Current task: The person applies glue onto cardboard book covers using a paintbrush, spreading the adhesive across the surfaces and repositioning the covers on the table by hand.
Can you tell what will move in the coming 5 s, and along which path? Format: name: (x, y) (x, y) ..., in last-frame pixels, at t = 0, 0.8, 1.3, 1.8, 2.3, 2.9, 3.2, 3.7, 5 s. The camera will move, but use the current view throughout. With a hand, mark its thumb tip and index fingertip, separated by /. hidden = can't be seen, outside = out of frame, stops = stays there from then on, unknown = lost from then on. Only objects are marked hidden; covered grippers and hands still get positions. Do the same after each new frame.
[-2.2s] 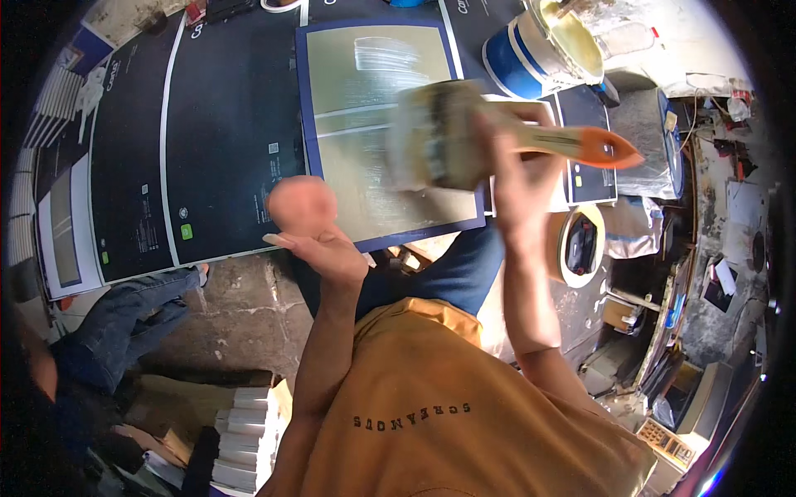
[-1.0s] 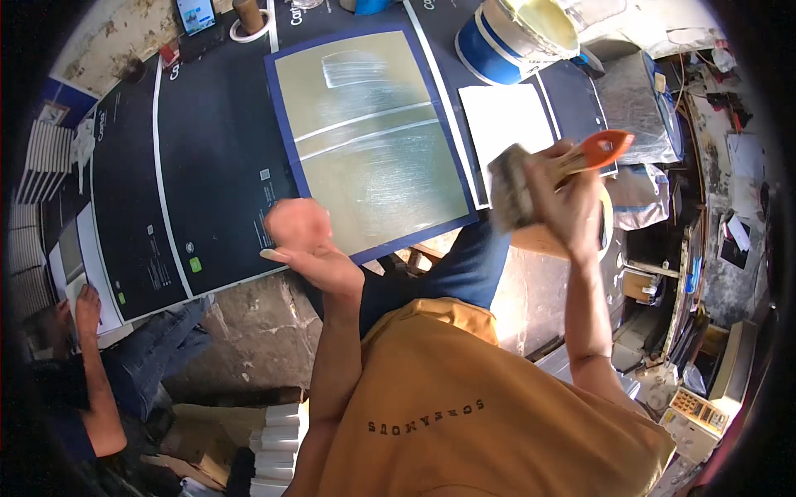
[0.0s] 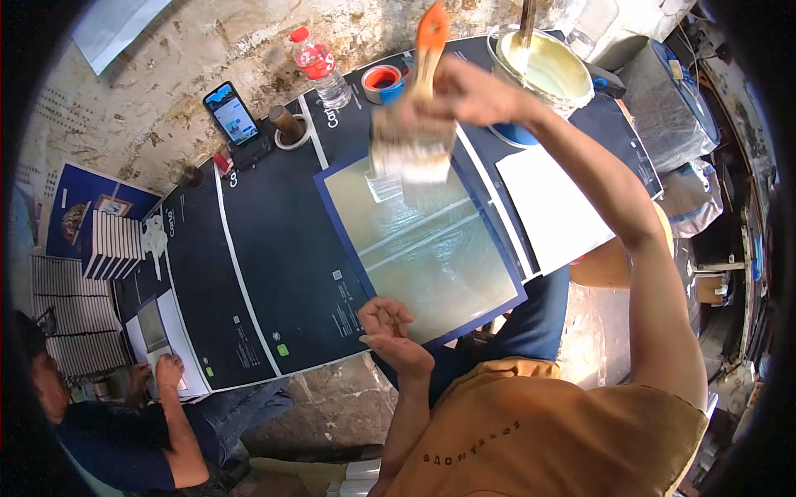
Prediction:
wide paintbrush with orange-tipped handle: (419, 106) (378, 135) (308, 102) (378, 81) (426, 126) (467, 190) (570, 198) (591, 261) (612, 262)
left hand: (363, 340)/(392, 299) (361, 341)/(394, 302) (356, 345)/(393, 303) (365, 335)/(397, 296) (363, 325)/(398, 291) (355, 327)/(386, 291) (353, 326)/(388, 290) (355, 327)/(385, 291) (290, 213)/(337, 196)
right hand: (413, 106)/(413, 98) (382, 130)/(371, 113) (304, 136)/(311, 128) (368, 91)/(371, 81) (420, 122)/(424, 110) (452, 199)/(456, 195) (547, 197)/(550, 203) (571, 257)/(576, 258) (589, 268)/(594, 253)

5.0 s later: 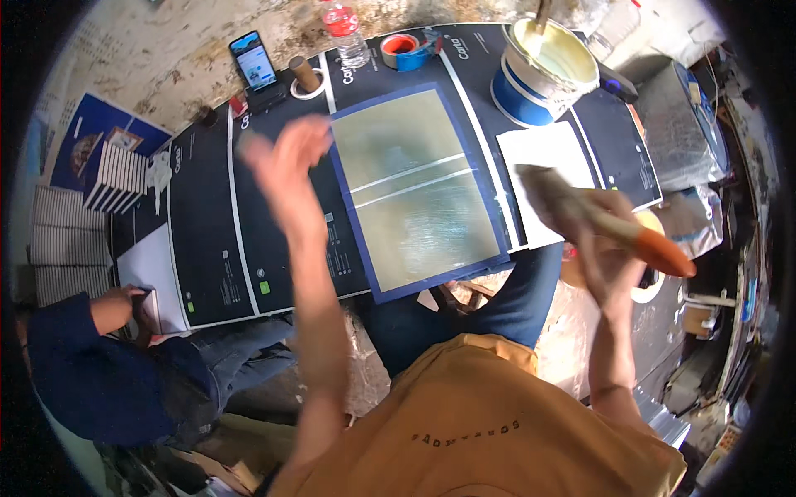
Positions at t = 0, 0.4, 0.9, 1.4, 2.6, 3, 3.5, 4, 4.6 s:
wide paintbrush with orange-tipped handle: (591, 217) (359, 206) (351, 208) (379, 236) (393, 314) (407, 350) (389, 309) (378, 376) (414, 248)
left hand: (291, 135)/(336, 132) (409, 55)/(391, 107) (422, 64)/(406, 94) (424, 67)/(393, 97) (421, 81)/(391, 74) (417, 83)/(389, 78) (423, 73)/(379, 105) stops
right hand: (567, 220)/(572, 206) (373, 216)/(342, 191) (346, 194)/(313, 180) (381, 250)/(355, 228) (403, 318)/(382, 301) (417, 346)/(400, 328) (397, 319)/(383, 300) (388, 358)/(373, 345) (409, 267)/(382, 245)

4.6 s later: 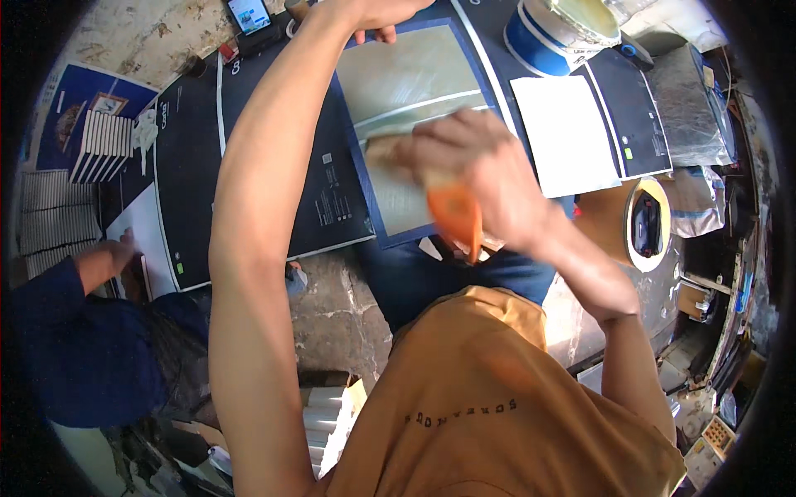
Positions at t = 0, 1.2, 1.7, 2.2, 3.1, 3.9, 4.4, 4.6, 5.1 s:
wide paintbrush with orange-tipped handle: (435, 180) (530, 229) (571, 224) (636, 205) (526, 28) (343, 10) (535, 3) (435, 43) (551, 81)
left hand: outside/(389, 31) (446, 8)/(406, 14) (438, 9)/(402, 4) (406, 19)/(372, 32) (409, 220)/(388, 184) (416, 221)/(396, 190) (411, 218)/(390, 184) (405, 213)/(380, 181) (402, 212)/(380, 178)
right hand: (429, 203)/(398, 175) (536, 233)/(510, 221) (574, 238)/(555, 214) (616, 211)/(615, 194) (509, 29)/(510, 27) outside outside/(522, 15) (427, 48)/(445, 53) (535, 81)/(540, 95)

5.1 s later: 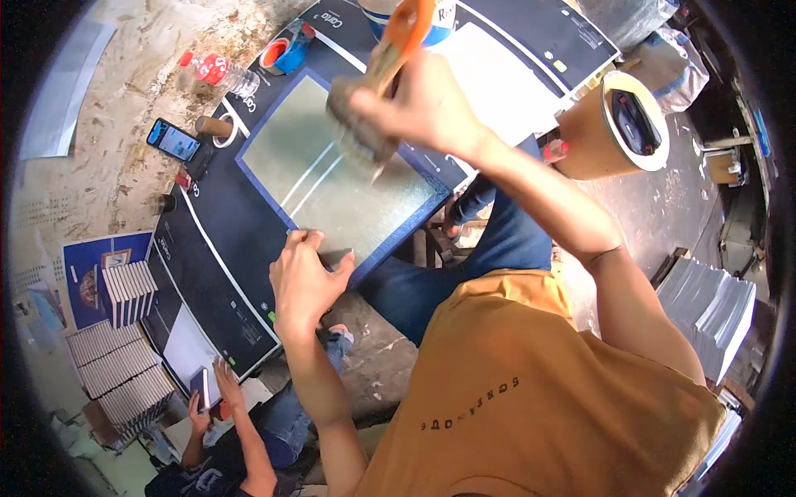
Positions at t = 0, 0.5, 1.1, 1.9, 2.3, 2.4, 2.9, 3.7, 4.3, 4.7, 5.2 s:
wide paintbrush with orange-tipped handle: (379, 77) (477, 139) (642, 123) (388, 48) (214, 101) (222, 157) (243, 180) (302, 130) (248, 167) (366, 59) outside
blue-edged cardboard book cover: (336, 176) (336, 176) (338, 172) (306, 196) (319, 193) (323, 197) (333, 185) (320, 187) (334, 177) (375, 131) (376, 131)
left hand: (346, 257)/(319, 238) (341, 258)/(316, 241) (279, 204)/(250, 200) (380, 244)/(361, 226) (412, 250)/(379, 230) (415, 250)/(381, 231) (419, 240)/(390, 228) (413, 233)/(386, 235) (270, 235)/(272, 227) (268, 231)/(270, 223) (302, 132)/(273, 133)
right hand: (358, 94)/(385, 94) (449, 143)/(468, 139) (655, 105)/(648, 102) (374, 57)/(378, 48) (214, 112)/(222, 103) (215, 166)/(222, 145) (247, 194)/(244, 178) (309, 136)/(303, 126) (236, 174)/(259, 160) (340, 72)/(352, 59) outside

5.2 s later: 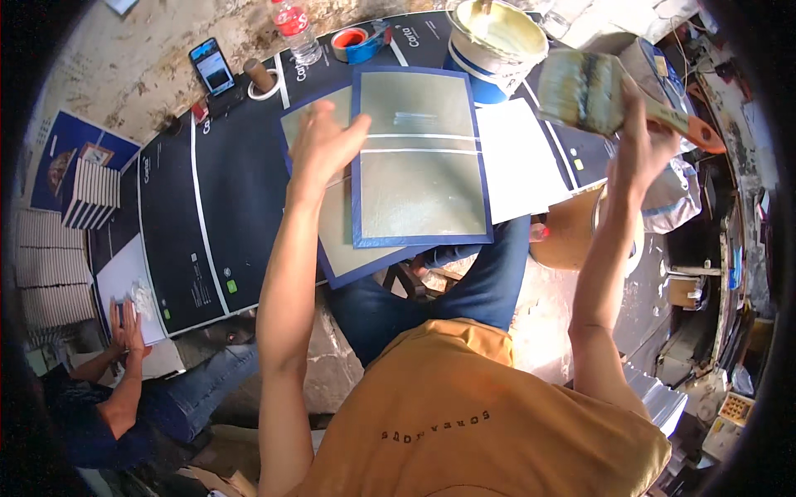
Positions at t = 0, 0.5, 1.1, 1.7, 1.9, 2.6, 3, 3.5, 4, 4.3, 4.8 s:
wide paintbrush with orange-tipped handle: (618, 106) (557, 144) (493, 124) (355, 99) (372, 103) (520, 123) (461, 151) (670, 209) (678, 204) (658, 189) (659, 213)
blue-edged cardboard book cover: (417, 152) (417, 152) (417, 152) (371, 175) (377, 173) (368, 175) (353, 177) (254, 223) (203, 246) stops
left hand: (362, 121)/(330, 108) (348, 125)/(319, 113) (331, 141)/(309, 132) (303, 180)/(277, 169) (306, 180)/(280, 170) (300, 180)/(287, 170) (288, 182)/(280, 175) (207, 236)/(206, 229) (170, 213)/(162, 211) (248, 114)/(247, 101) (303, 104)/(319, 115)
right hand: (632, 84)/(634, 83) (576, 137)/(566, 125) (504, 108)/(498, 105) (330, 100)/(344, 97) (358, 106)/(374, 102) (502, 110)/(510, 107) (445, 148)/(455, 139) (676, 201)/(676, 200) (675, 194)/(675, 192) (672, 191)/(670, 183) (671, 215)/(665, 208)

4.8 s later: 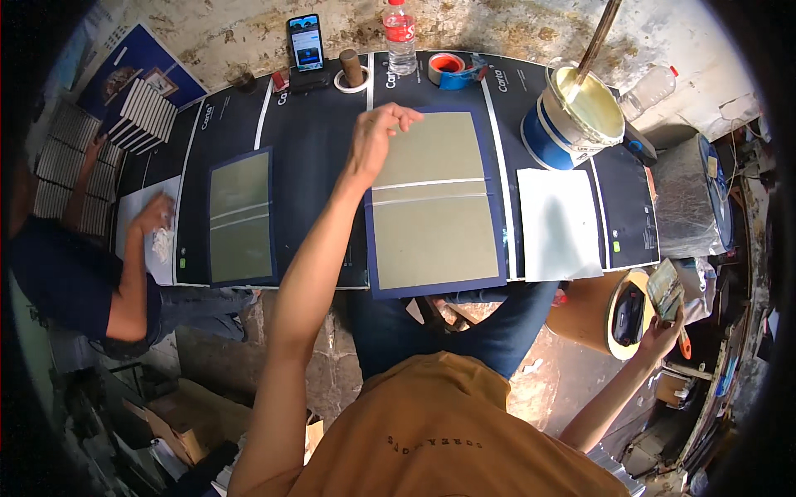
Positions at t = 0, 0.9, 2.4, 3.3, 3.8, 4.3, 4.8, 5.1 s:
wide paintbrush with orange-tipped handle: (672, 304) (684, 254) (620, 84) (450, 106) (476, 186) (493, 244) (543, 246) (525, 244)
left hand: (392, 116)/(403, 132) (348, 180)/(350, 197) (413, 268)/(410, 274) (370, 231)/(400, 231) (361, 240)/(396, 236) (346, 245)/(390, 235) (353, 241)/(395, 235) (353, 243)/(393, 235)
right hand: (681, 309)/(678, 301) (693, 263)/(689, 254) (618, 57)/(620, 71) (447, 103)/(461, 97) (474, 180)/(485, 176) (481, 240)/(488, 237) (539, 235)/(548, 234) (527, 229)/(535, 224)

